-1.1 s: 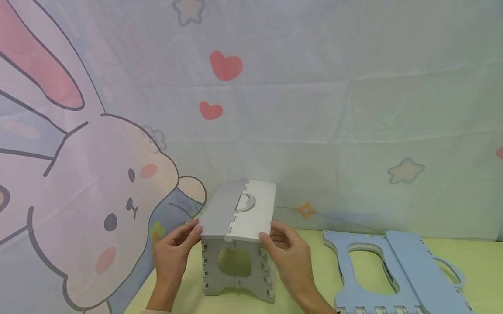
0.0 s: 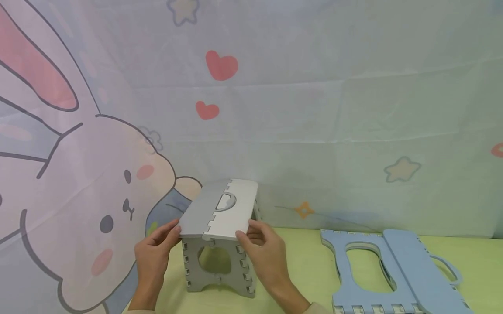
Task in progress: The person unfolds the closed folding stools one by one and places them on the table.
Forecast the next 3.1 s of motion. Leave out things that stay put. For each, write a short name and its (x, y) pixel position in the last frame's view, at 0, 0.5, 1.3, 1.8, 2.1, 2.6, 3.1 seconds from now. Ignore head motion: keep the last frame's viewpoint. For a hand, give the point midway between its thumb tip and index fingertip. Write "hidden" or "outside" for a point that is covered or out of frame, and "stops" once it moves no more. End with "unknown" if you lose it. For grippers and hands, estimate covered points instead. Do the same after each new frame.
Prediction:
grey and white folding stool: (220, 234) (213, 233) (206, 233) (202, 233) stops
left hand: (181, 219) (174, 218) (167, 218) (163, 219) (162, 218) (162, 218) (161, 213)
right hand: (241, 223) (233, 223) (224, 222) (220, 222) (219, 221) (219, 221) (228, 222)

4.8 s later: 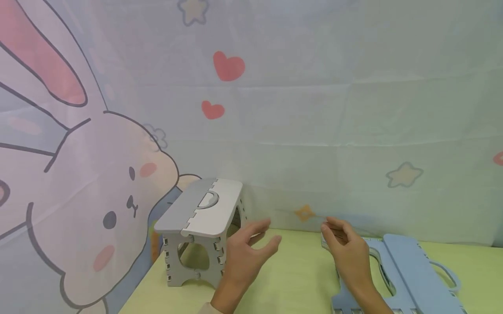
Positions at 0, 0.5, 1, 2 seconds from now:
left hand: (273, 226) (300, 233) (320, 242) (337, 264)
right hand: (317, 218) (340, 218) (362, 217) (406, 222)

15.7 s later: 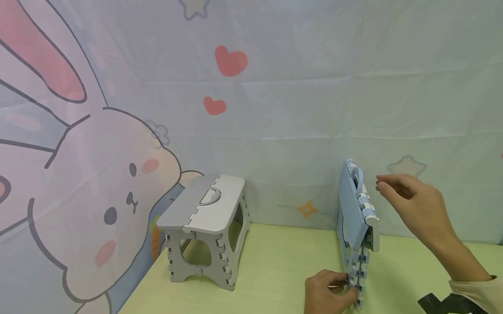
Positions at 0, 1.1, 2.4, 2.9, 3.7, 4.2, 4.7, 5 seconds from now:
right hand: (368, 182) (385, 227) (355, 272) (352, 271) (350, 274) (350, 276) (352, 277) (354, 277)

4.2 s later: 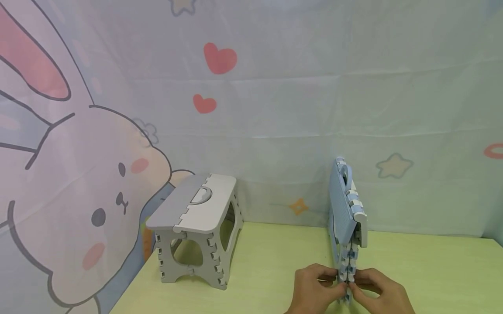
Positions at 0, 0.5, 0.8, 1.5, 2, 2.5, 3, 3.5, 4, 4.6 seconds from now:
left hand: (336, 270) (335, 270) (335, 269) (332, 271) (329, 270) (328, 270) (325, 270) stops
right hand: (340, 272) (342, 273) (344, 273) (348, 274) (350, 274) (355, 276) (358, 277) (363, 277) (365, 277) (368, 277)

